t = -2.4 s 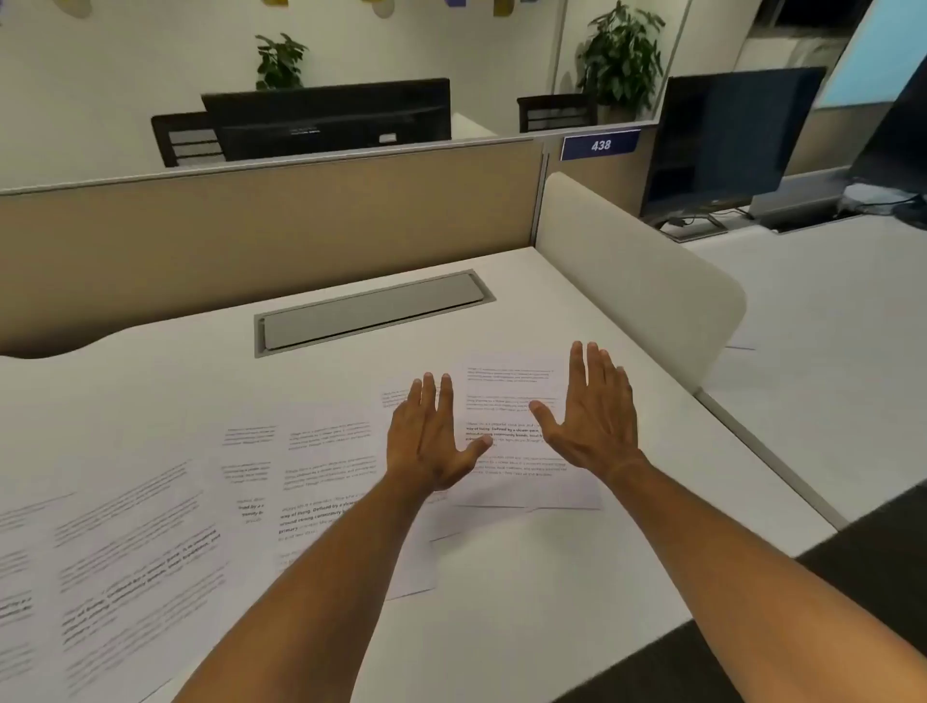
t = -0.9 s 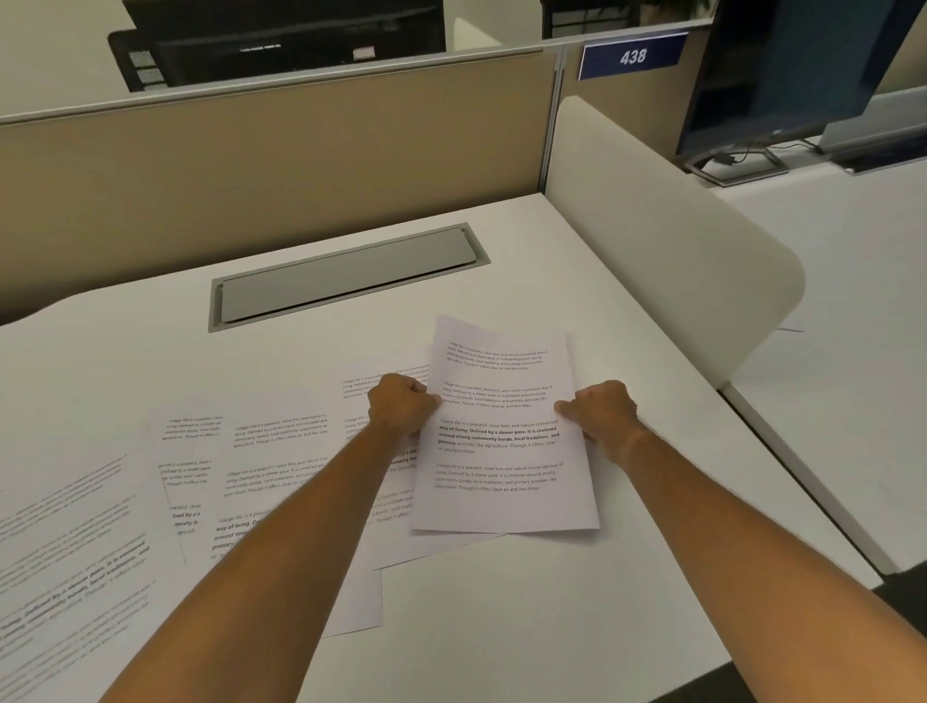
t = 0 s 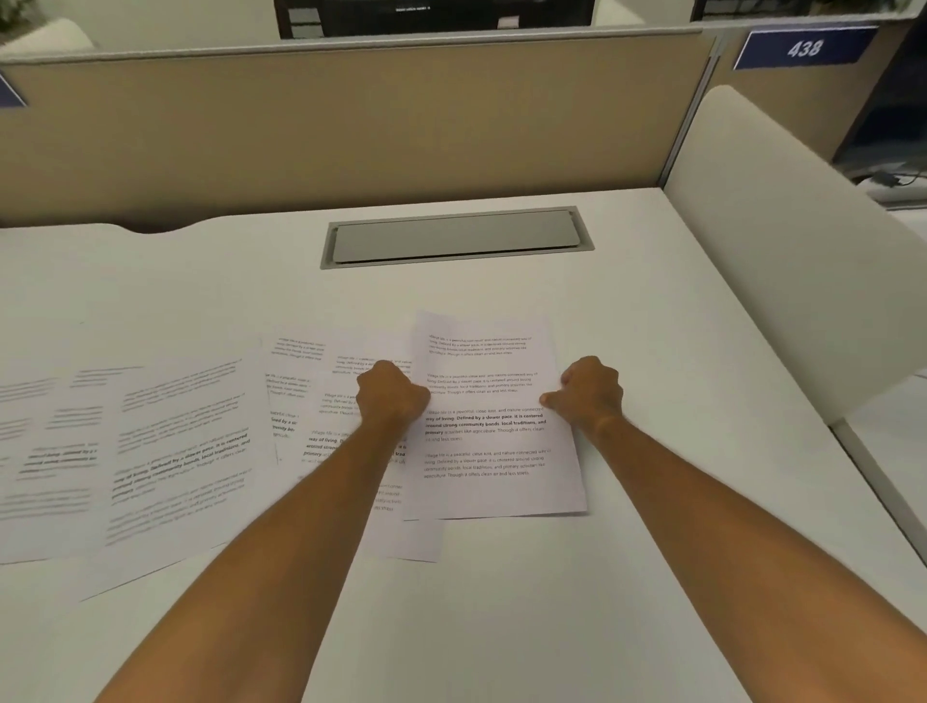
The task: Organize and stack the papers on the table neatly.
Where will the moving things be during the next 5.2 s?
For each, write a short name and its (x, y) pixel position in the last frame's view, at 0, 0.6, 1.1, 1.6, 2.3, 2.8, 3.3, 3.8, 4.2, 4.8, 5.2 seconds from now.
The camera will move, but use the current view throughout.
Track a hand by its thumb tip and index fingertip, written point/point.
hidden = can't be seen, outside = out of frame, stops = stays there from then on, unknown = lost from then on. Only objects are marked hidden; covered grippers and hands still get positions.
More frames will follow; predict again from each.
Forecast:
printed paper sheet (top of the stack): (490, 417) (486, 416) (487, 415) (456, 396) (385, 433) (392, 440) (388, 439) (390, 430) (417, 357) (466, 286) (473, 286)
left hand: (419, 397)/(408, 395) (429, 402)/(415, 392) (434, 390)/(416, 379) (396, 389)/(390, 380) (324, 395)/(307, 398) (333, 405)/(322, 401) (342, 410)/(318, 395) (339, 405)/(317, 400) (335, 323)/(340, 326) (376, 257)/(382, 256) (388, 262)/(394, 262)
right hand: (543, 398)/(563, 388) (550, 400)/(563, 391) (548, 401)/(555, 393) (518, 387)/(531, 391) (451, 430)/(461, 426) (439, 434)/(468, 428) (439, 436)/(463, 426) (453, 424)/(450, 417) (487, 362)/(486, 348) (536, 284)/(542, 256) (550, 287)/(555, 270)

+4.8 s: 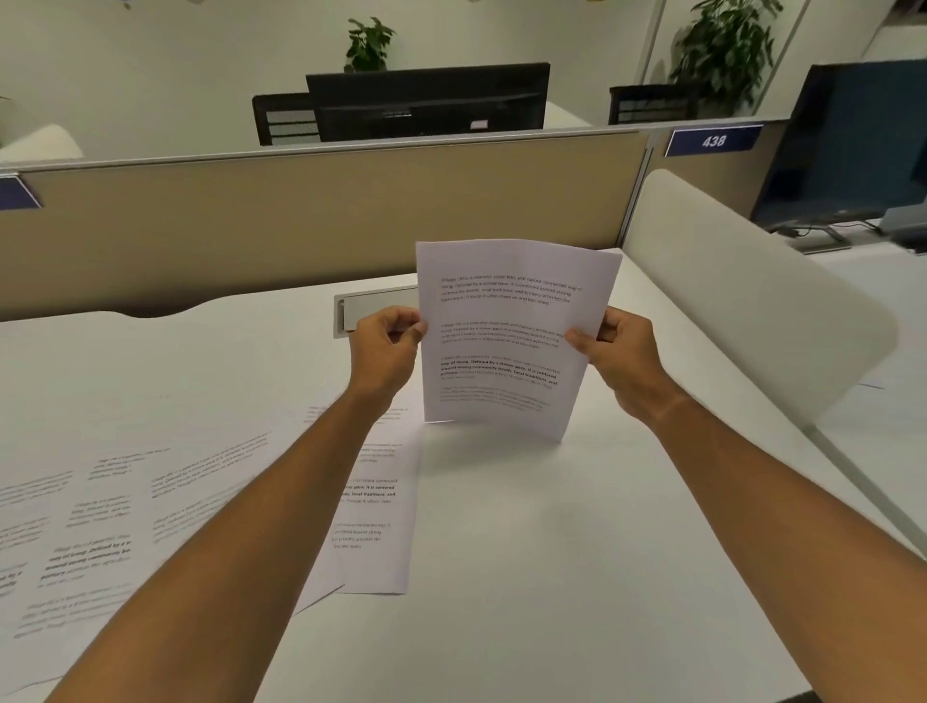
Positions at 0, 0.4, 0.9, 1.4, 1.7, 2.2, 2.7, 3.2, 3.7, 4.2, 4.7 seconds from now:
printed paper sheet (top of the stack): (507, 341) (511, 340) (498, 368) (488, 440) (453, 452) (370, 467) (389, 457) (432, 437) (424, 467) (427, 460) (403, 458)
printed paper sheet: (217, 529) (217, 529) (217, 529) (217, 529) (217, 529) (229, 536) (239, 531) (280, 508) (320, 491) (325, 488) (283, 495)
left hand: (423, 322)/(428, 320) (433, 326)/(438, 325) (421, 369)/(418, 369) (356, 466)/(347, 458) (253, 492)/(228, 482) (202, 522)/(120, 525) (200, 526)/(140, 527) (220, 478)/(208, 477) (302, 458)/(270, 451) (317, 466)/(284, 459) (253, 467)/(221, 460)
right hand: (566, 334)/(567, 311) (576, 335)/(578, 322) (565, 361)/(565, 357) (546, 430)/(543, 427) (504, 437)/(501, 434) (426, 450)/(424, 445) (447, 445)/(447, 438) (488, 430)/(488, 423) (480, 459)/(480, 455) (485, 451)/(485, 446) (454, 443)/(454, 437)

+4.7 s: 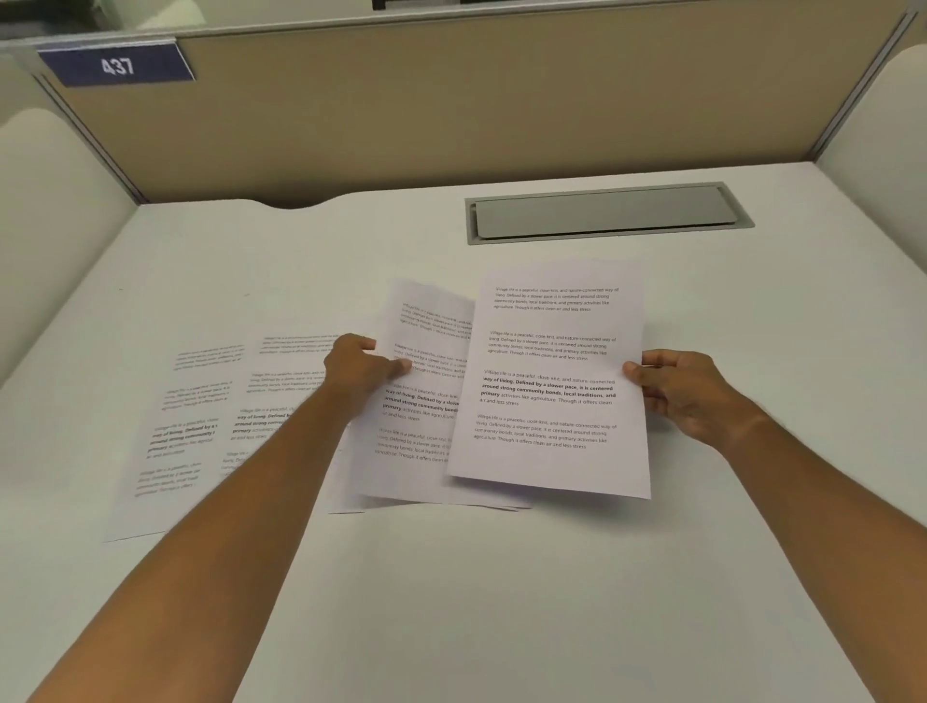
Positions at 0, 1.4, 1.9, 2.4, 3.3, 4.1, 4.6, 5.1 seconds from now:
printed paper sheet (top of the stack): (555, 377) (454, 386) (464, 388) (463, 387) (468, 383) (474, 381) (422, 383) (398, 399)
printed paper sheet: (427, 396) (282, 418) (283, 420) (291, 420) (301, 418) (319, 412) (244, 424) (218, 441)
left hand: (404, 365)/(372, 354) (239, 399)/(214, 402) (239, 400)/(210, 399) (256, 395)/(211, 392) (266, 394)/(233, 395) (280, 394)/(267, 392) (184, 420)/(166, 419) (192, 409)/(156, 411)
right hand: (617, 369)/(616, 362) (511, 367)/(512, 364) (519, 366)/(519, 363) (518, 368)/(518, 364) (524, 364)/(527, 359) (533, 363)/(533, 357) (477, 363)/(477, 358) (451, 368)/(450, 363)

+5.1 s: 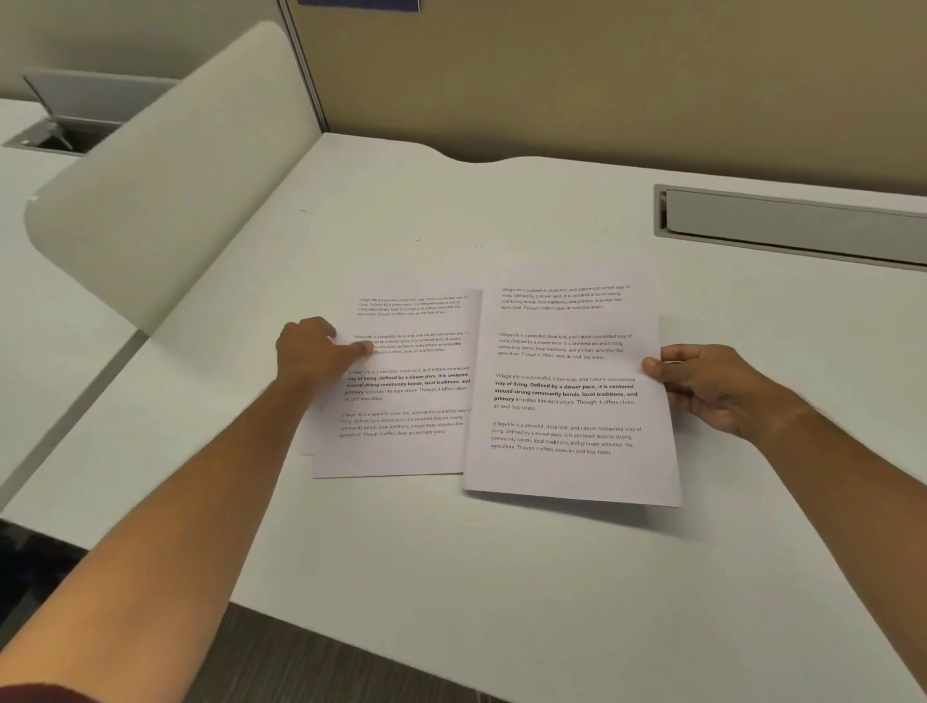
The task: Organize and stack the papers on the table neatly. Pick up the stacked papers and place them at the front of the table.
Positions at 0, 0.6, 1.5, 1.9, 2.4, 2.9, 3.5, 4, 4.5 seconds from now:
printed paper sheet (top of the stack): (569, 383) (587, 377) (604, 415) (607, 415) (642, 369) (717, 253) (735, 264) (644, 241) (709, 274)
printed paper sheet: (401, 380) (420, 373) hidden hidden hidden hidden hidden hidden hidden
left hand: (367, 340)/(331, 333) (377, 344)/(351, 339) (503, 362)/(506, 358) (524, 363)/(517, 361) (552, 322)/(551, 318) (610, 224)/(613, 216) (618, 228)/(623, 222) (549, 259)/(551, 254) (551, 277)/(553, 258)
right hand: (641, 366)/(640, 361) (661, 366)/(663, 361) (683, 399)/(680, 385) (673, 390)/(687, 379) (711, 340)/(704, 332) (816, 252)/(825, 229) (840, 253)/(844, 230) (841, 335)/(805, 333) (849, 311)/(844, 293)

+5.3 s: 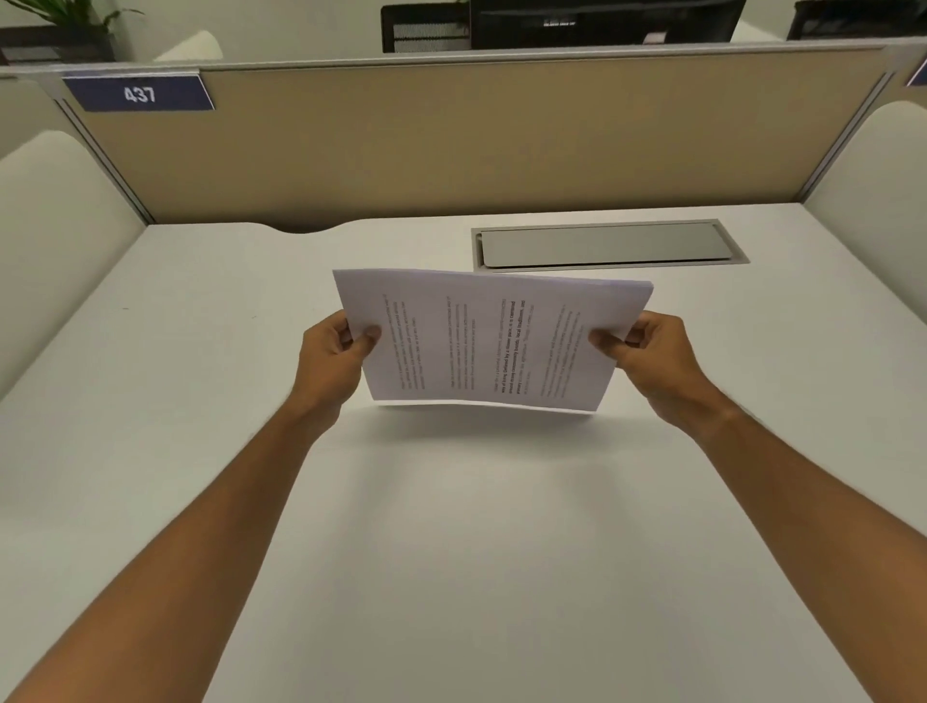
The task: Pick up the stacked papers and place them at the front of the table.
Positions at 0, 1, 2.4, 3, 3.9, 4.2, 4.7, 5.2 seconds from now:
printed paper sheet (top of the stack): (490, 341) (501, 289) (504, 292) (493, 291) (474, 292) (457, 282) (432, 273) (425, 271)
left hand: (373, 328)/(381, 311) (405, 283)/(406, 279) (408, 225)/(390, 168) (405, 303)/(399, 297) (397, 277)/(391, 274) (392, 267)/(384, 261) (378, 258)/(371, 254) (373, 256)/(367, 253)
right hand: (590, 335)/(589, 321) (586, 365)/(585, 349) (593, 219)/(599, 166) (581, 311)/(583, 300) (547, 280)/(547, 277) (521, 272)/(522, 270) (487, 265)/(492, 261) (476, 264)/(483, 258)

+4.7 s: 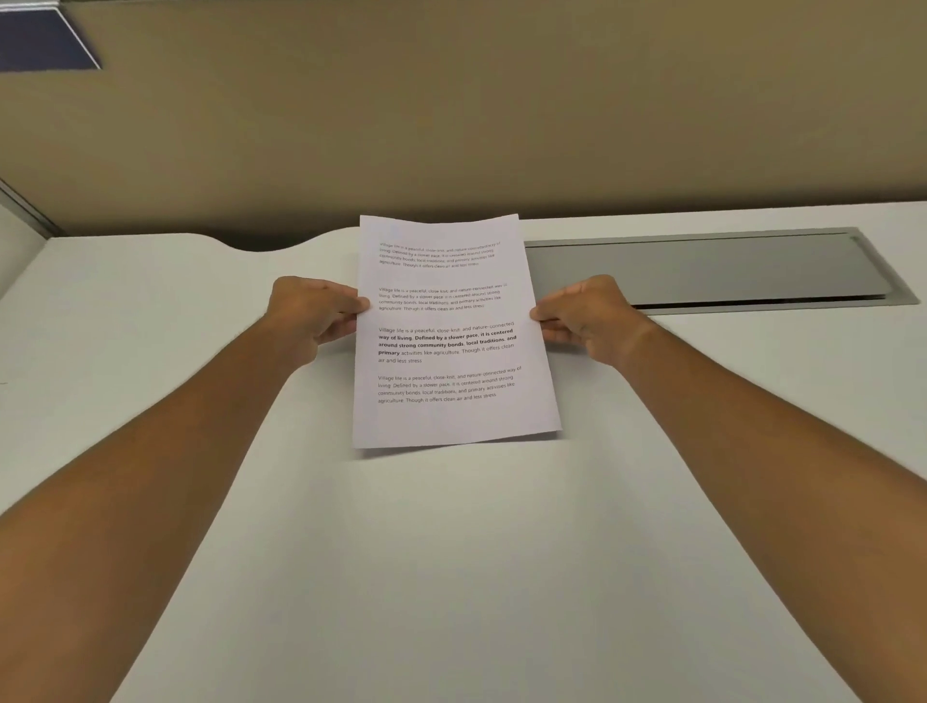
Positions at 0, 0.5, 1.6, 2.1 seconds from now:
printed paper sheet (top of the stack): (450, 328) (439, 319) (424, 315) (424, 316)
left hand: (369, 305)/(358, 298) (362, 296)/(352, 291) (351, 289)/(336, 285) (352, 288)/(335, 285)
right hand: (533, 316)/(539, 308) (514, 308)/(524, 299) (497, 303)/(505, 293) (497, 303)/(506, 288)

